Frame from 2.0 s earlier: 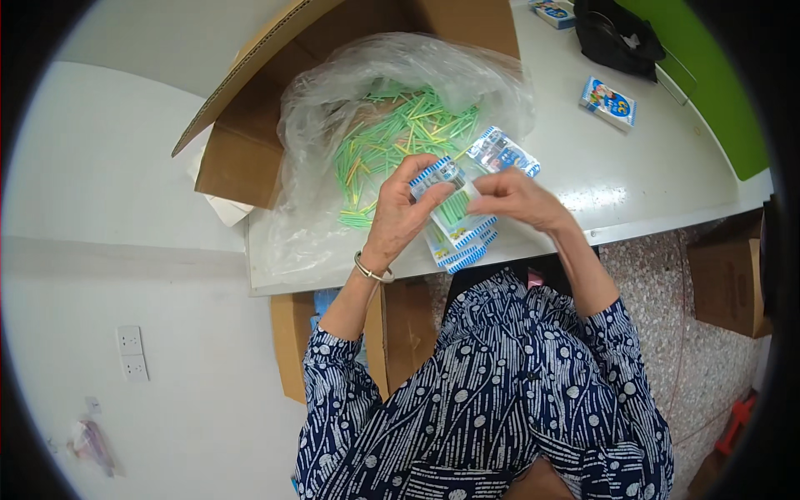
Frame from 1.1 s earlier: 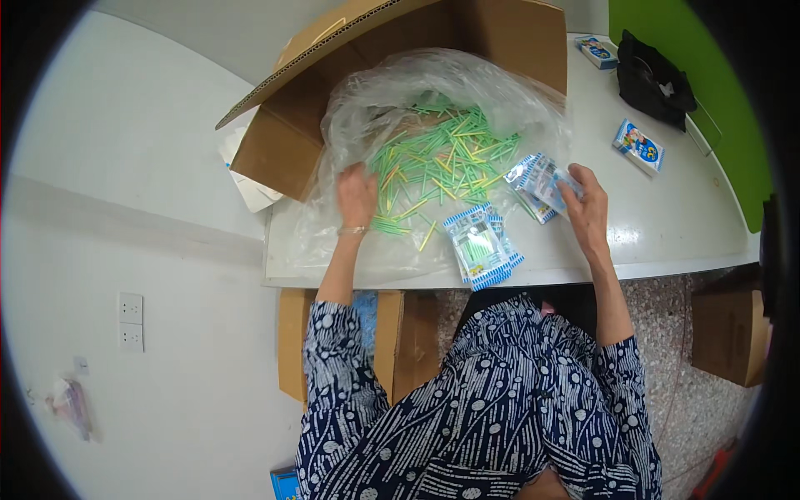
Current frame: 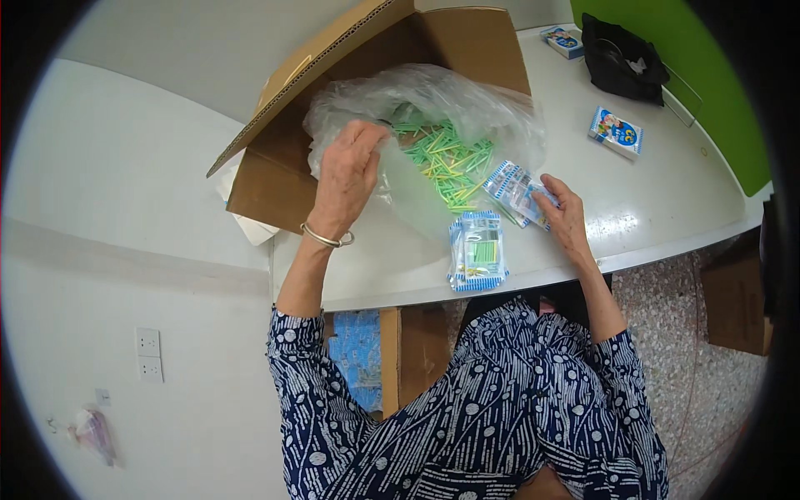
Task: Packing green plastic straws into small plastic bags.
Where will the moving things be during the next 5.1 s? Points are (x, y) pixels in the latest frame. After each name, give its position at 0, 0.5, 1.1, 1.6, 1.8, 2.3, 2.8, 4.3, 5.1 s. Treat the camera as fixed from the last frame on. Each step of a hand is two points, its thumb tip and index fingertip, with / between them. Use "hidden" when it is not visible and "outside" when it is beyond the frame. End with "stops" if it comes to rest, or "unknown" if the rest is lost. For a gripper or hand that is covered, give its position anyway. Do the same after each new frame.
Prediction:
stack of filled straw packets: (478, 251) (478, 251) (495, 257) (502, 256) (496, 256) (501, 262) (504, 249) (336, 366) (383, 379)
large clear plastic bag: (419, 135) (404, 172) (410, 184) stops
small blue and white plastic bag: (525, 194) (520, 190) (572, 180) stops
left hand: (373, 150)/(382, 138) (359, 235)/(356, 226) (472, 255)/(453, 240) (501, 258)/(480, 237) (500, 255)/(482, 239) (498, 267)/(486, 245) (501, 264)/(478, 228) (343, 370)/(327, 360) (384, 373)/(367, 367)
right hand: (539, 193)/(542, 179) (535, 194)/(542, 180) (559, 229)/(580, 204) (498, 292)/(527, 244) (487, 303)/(519, 246) (526, 262)/(539, 231) (509, 262)/(511, 217) (571, 244)/(575, 193) (577, 218)/(583, 185)

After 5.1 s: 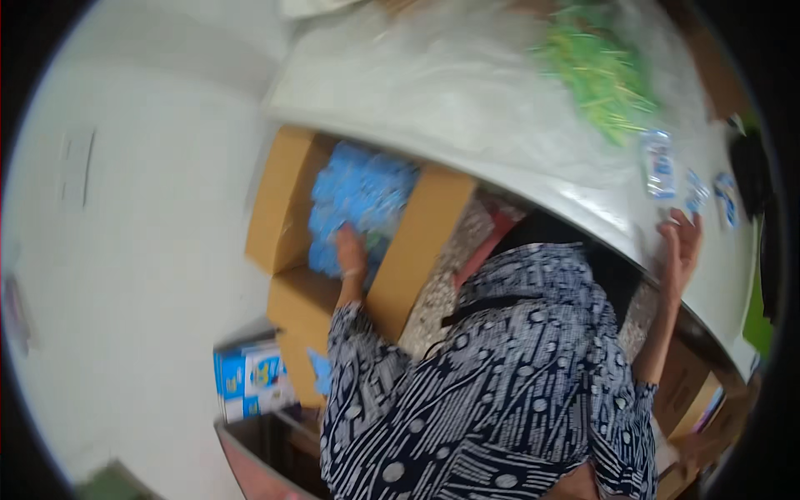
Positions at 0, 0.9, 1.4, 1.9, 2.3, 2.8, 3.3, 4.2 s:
small blue and white plastic bag: (695, 191) (689, 204) (664, 229) (652, 227) (645, 214) (633, 212) (637, 209) (645, 113)
bunch of green and yellow straws: hidden hidden hidden hidden hidden hidden (592, 60) (628, 95)
left hand: (363, 236)/(347, 222) (571, 234)/(575, 224) (655, 206)/(656, 193) (652, 195)/(651, 191) (602, 106)/(618, 89) (572, 93)/(599, 93) (591, 89)/(605, 78) (646, 107)/(644, 99)
right hand: (674, 230)/(690, 212) (683, 209)/(691, 209) (658, 235)/(675, 217) (650, 219)/(646, 215) (651, 214)/(646, 223) (641, 214)/(631, 223) (645, 207)/(635, 218) (649, 119)/(640, 105)

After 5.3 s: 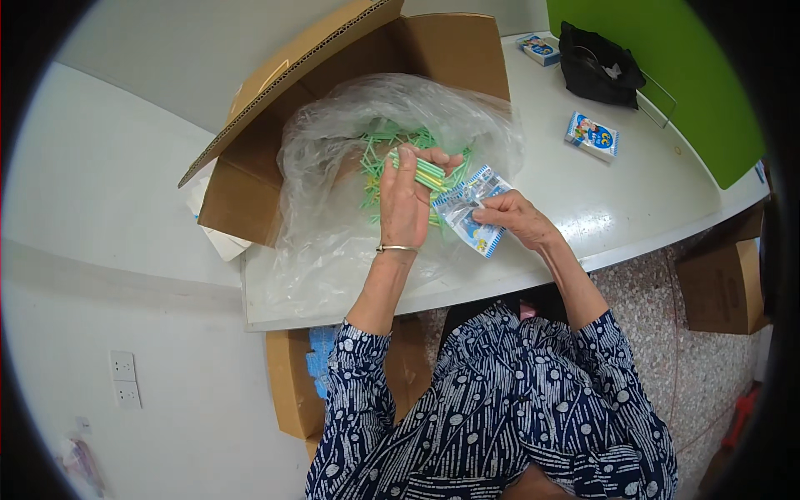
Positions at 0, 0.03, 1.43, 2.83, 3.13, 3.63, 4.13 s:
small blue and white plastic bag: (470, 217) (471, 218) (500, 216) (492, 230) (497, 227) (555, 208) (560, 204)
bunch of green and yellow straws: (420, 171) (421, 172) (499, 216) (493, 239) (500, 236) (558, 214) (562, 207)
left hand: (403, 147)/(421, 153) (405, 148)/(423, 154) (433, 213)/(427, 218) (488, 216)/(481, 186) (494, 215)/(482, 180) (467, 209)/(452, 179) (462, 208)/(458, 194)
right hand: (476, 215)/(472, 222) (476, 217)/(472, 223) (508, 209)/(500, 215) (496, 230)/(490, 229) (499, 235)/(494, 233) (551, 210)/(563, 187) (505, 193)/(508, 183)

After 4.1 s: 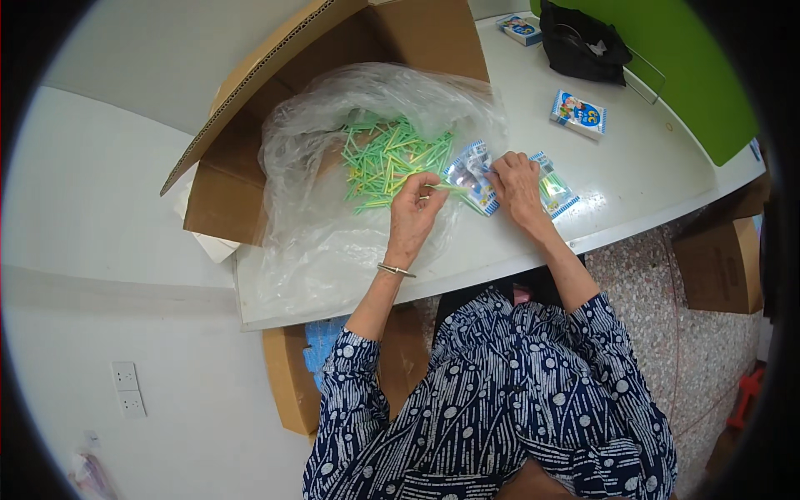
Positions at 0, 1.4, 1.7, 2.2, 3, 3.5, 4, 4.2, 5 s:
small blue and white plastic bag: (475, 174) (434, 318) (420, 320) (389, 300) (419, 253) (430, 239) (445, 221) (451, 218) (465, 183)
bunch of green and yellow straws: hidden hidden hidden hidden hidden hidden hidden (394, 156) (375, 136)
left hand: (446, 194)/(440, 180) (349, 273)/(350, 266) (430, 317)/(424, 310) (408, 284)/(405, 271) (431, 231)/(432, 224) (432, 224)/(433, 218) (406, 196)/(405, 162) (406, 189)/(407, 164) (393, 150)/(391, 148)
right hand: (490, 177)/(493, 167) (451, 349)/(460, 335) (448, 358)/(456, 341) (450, 282)/(448, 267) (463, 243)/(463, 237) (466, 238)/(470, 244) (482, 229)/(494, 241) (483, 229)/(496, 242) (480, 200)/(473, 209)

